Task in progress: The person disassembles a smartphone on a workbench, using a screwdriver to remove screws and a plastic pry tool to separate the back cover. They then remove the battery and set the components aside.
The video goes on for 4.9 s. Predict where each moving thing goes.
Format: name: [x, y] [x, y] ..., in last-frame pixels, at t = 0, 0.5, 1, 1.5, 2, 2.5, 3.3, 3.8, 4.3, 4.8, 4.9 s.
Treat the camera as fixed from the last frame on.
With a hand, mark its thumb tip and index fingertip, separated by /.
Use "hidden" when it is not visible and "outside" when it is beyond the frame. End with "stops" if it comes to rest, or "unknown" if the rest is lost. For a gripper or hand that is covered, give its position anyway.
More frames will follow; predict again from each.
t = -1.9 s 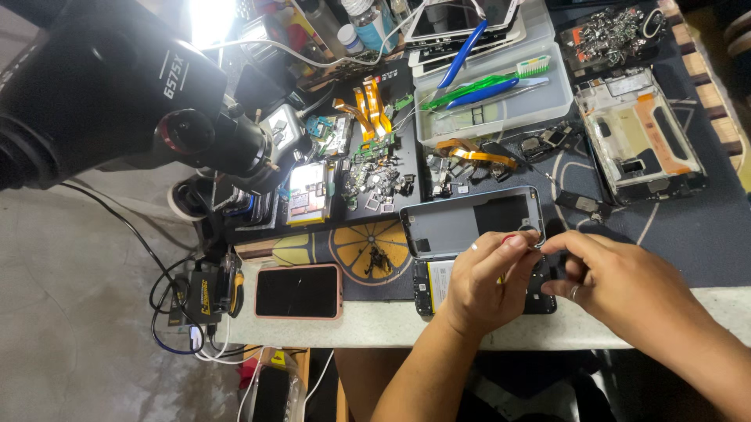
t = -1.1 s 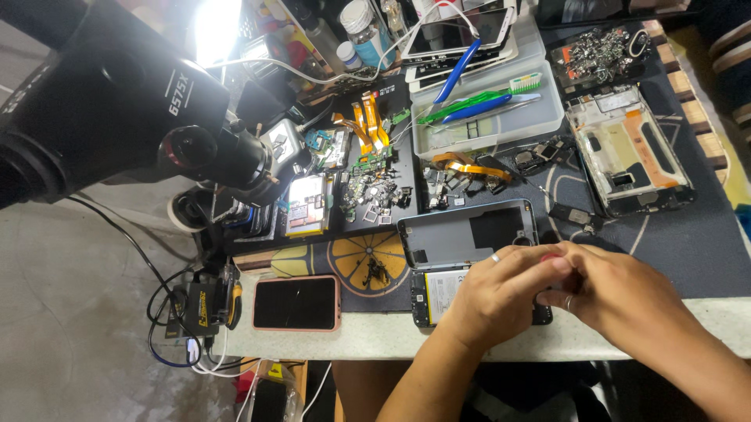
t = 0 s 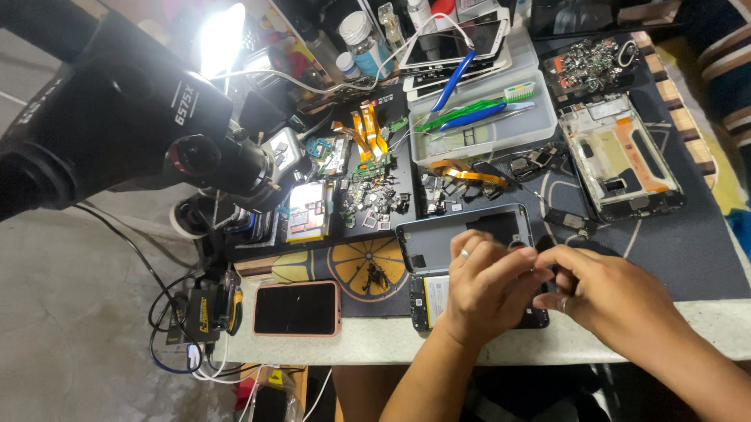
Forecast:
small precision screwdriver with red cap: [534, 264] hidden hidden hidden hidden [512, 252] [503, 258] [497, 256] [494, 257] [473, 284] [472, 284]
left hand: [544, 270]/[533, 252] [549, 268]/[539, 252] [548, 273]/[539, 251] [546, 266]/[535, 249] [547, 267]/[536, 248] [522, 263]/[503, 248] [516, 261]/[485, 249] [511, 264]/[473, 247] [507, 265]/[470, 249] [488, 287]/[459, 283] [485, 287]/[460, 284]
right hand: [530, 300]/[543, 272] [543, 303]/[546, 268] [540, 301]/[551, 274] [543, 303]/[544, 266] [543, 302]/[547, 267] [566, 285]/[544, 266] [531, 275]/[538, 264] [532, 266]/[543, 262] [530, 265]/[524, 265] [527, 312]/[522, 269] [523, 315]/[518, 270]

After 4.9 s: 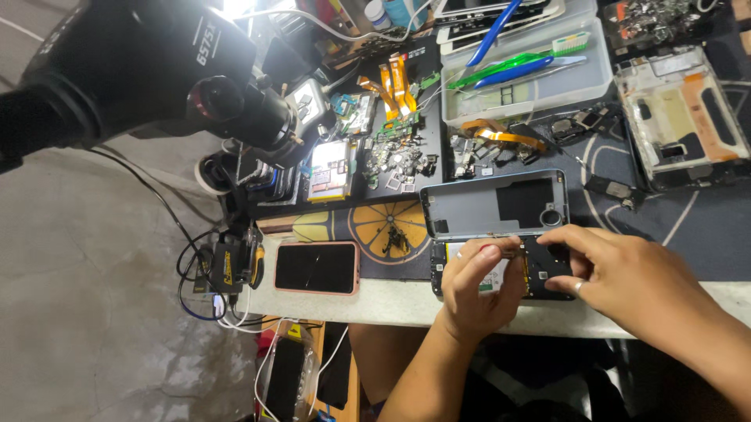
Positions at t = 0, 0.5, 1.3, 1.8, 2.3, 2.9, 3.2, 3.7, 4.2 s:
small precision screwdriver with red cap: [505, 250] [506, 250] [531, 248] [549, 244] [553, 238] [536, 248] [535, 246] [533, 255] [527, 249]
left hand: [518, 254]/[493, 248] [516, 253]/[496, 245] [522, 258]/[536, 244] [528, 259]/[548, 242] [537, 256]/[555, 243] [541, 250]/[529, 239] [528, 253]/[529, 242] [555, 261]/[518, 242] [544, 244]/[521, 232]
right hand: [553, 288]/[552, 242] [552, 288]/[551, 249] [551, 292]/[552, 250] [555, 290]/[564, 251] [556, 284]/[566, 250] [557, 285]/[550, 246] [554, 289]/[551, 246] [557, 286]/[552, 246] [555, 288]/[553, 252]

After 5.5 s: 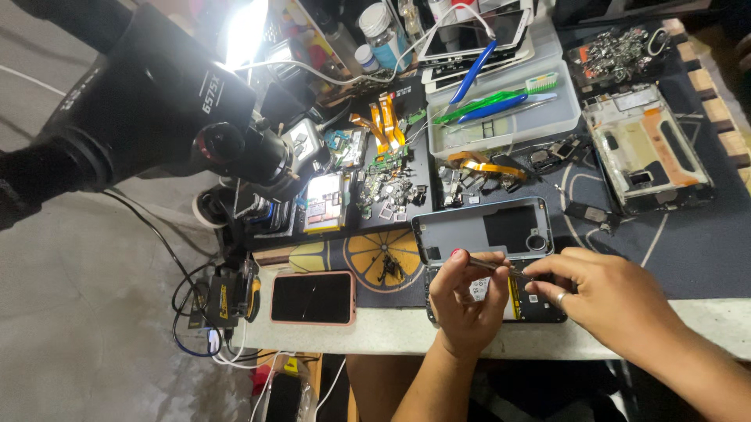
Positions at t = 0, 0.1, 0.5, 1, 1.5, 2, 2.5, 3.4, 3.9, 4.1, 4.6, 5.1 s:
small precision screwdriver with red cap: [483, 264] [484, 262] [494, 266] [498, 269] [518, 274] [524, 276] [561, 283] [547, 276] [545, 274] [545, 276] [548, 281] [558, 281]
left hand: [502, 271]/[462, 253] [503, 271]/[463, 252] [510, 275]/[473, 254] [510, 276]/[473, 254] [534, 280]/[509, 267] [536, 282]/[515, 266] [546, 293]/[564, 283] [546, 281]/[536, 263] [544, 279]/[535, 264] [544, 282]/[536, 269] [548, 285]/[541, 275] [550, 287]/[549, 272]
right hand: [528, 290]/[528, 271] [528, 288]/[529, 274] [535, 280]/[529, 265] [564, 281]/[557, 264] [556, 303]/[560, 275] [556, 303]/[560, 275] [559, 301]/[563, 285] [552, 294]/[553, 273] [556, 302]/[558, 276] stops

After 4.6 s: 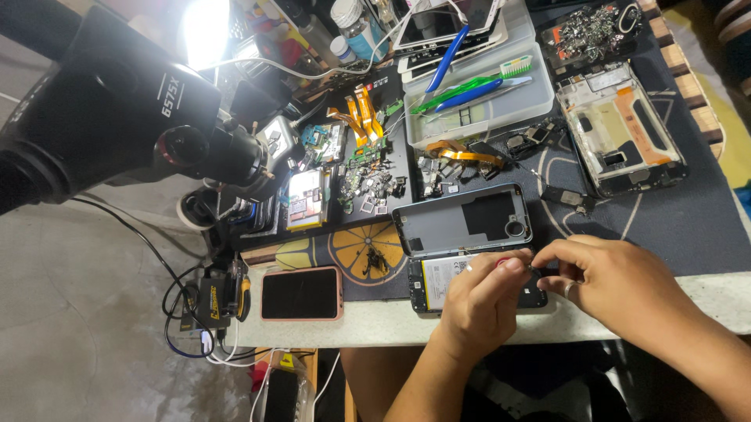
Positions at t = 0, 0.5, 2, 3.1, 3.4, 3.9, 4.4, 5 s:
small precision screwdriver with red cap: [523, 267] [532, 267] [536, 259] [535, 258] [539, 255] [536, 258] [535, 257] [528, 257]
left hand: [525, 271]/[513, 262] [527, 273]/[522, 259] [522, 269]/[526, 254] [537, 270]/[526, 246] [534, 274]/[532, 249] [533, 268]/[529, 244] [536, 268]/[529, 245] [528, 267]/[520, 245]
right hand: [536, 287]/[536, 257] [539, 286]/[539, 258] [536, 280]/[540, 258] [537, 280]/[530, 255] [543, 279]/[551, 266] [534, 278]/[534, 256] stops

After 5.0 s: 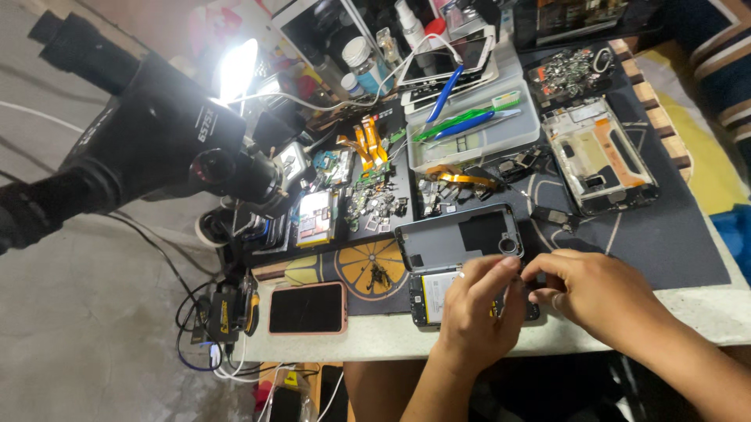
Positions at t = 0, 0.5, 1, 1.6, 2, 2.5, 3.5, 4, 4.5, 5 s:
small precision screwdriver with red cap: [518, 270] [496, 269] [486, 271] [481, 281] [465, 307] [470, 305] [477, 306] [474, 303] [480, 301] [480, 301]
left hand: [519, 281]/[508, 257] [508, 274]/[481, 257] [497, 278]/[464, 259] [493, 288]/[460, 270] [474, 309]/[446, 300] [479, 307]/[454, 298] [483, 309]/[466, 297] [479, 306]/[460, 294] [479, 311]/[469, 293] [489, 299]/[474, 289]
right hand: [527, 298]/[526, 273] [527, 298]/[525, 273] [524, 288]/[529, 275] [527, 290]/[528, 278] [517, 325]/[512, 288] [516, 324]/[511, 289] [514, 323]/[509, 290] [512, 324]/[507, 292] [514, 324]/[509, 293] [509, 320]/[506, 287]

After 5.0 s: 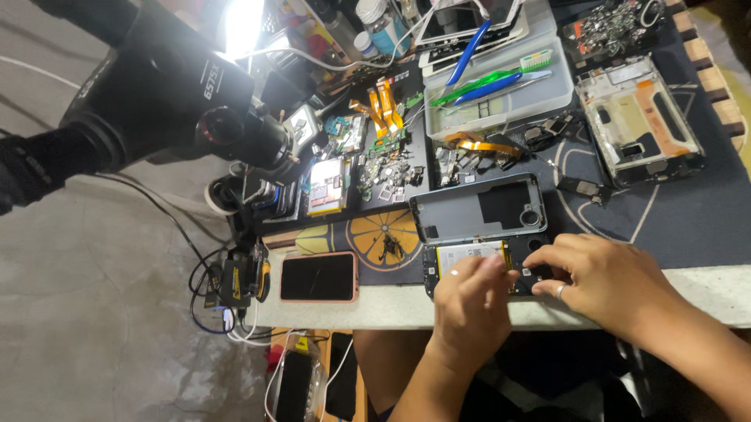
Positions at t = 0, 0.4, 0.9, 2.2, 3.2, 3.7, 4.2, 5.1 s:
small precision screwdriver with red cap: [502, 268] [503, 269] [499, 269] [494, 266] [487, 262] [473, 260] [484, 263] [536, 272]
left hand: [511, 268]/[497, 255] [522, 271]/[493, 250] [512, 275]/[497, 254] [508, 269]/[488, 247] [501, 266]/[472, 248] [494, 265]/[447, 246] [503, 270]/[462, 248] [545, 278]/[524, 263]
right hand: [530, 291]/[527, 258] [531, 295]/[527, 262] [527, 293]/[525, 260] [522, 289]/[524, 261] [527, 290]/[528, 259] [525, 279]/[530, 261] [525, 274]/[521, 259] [564, 290]/[561, 257]

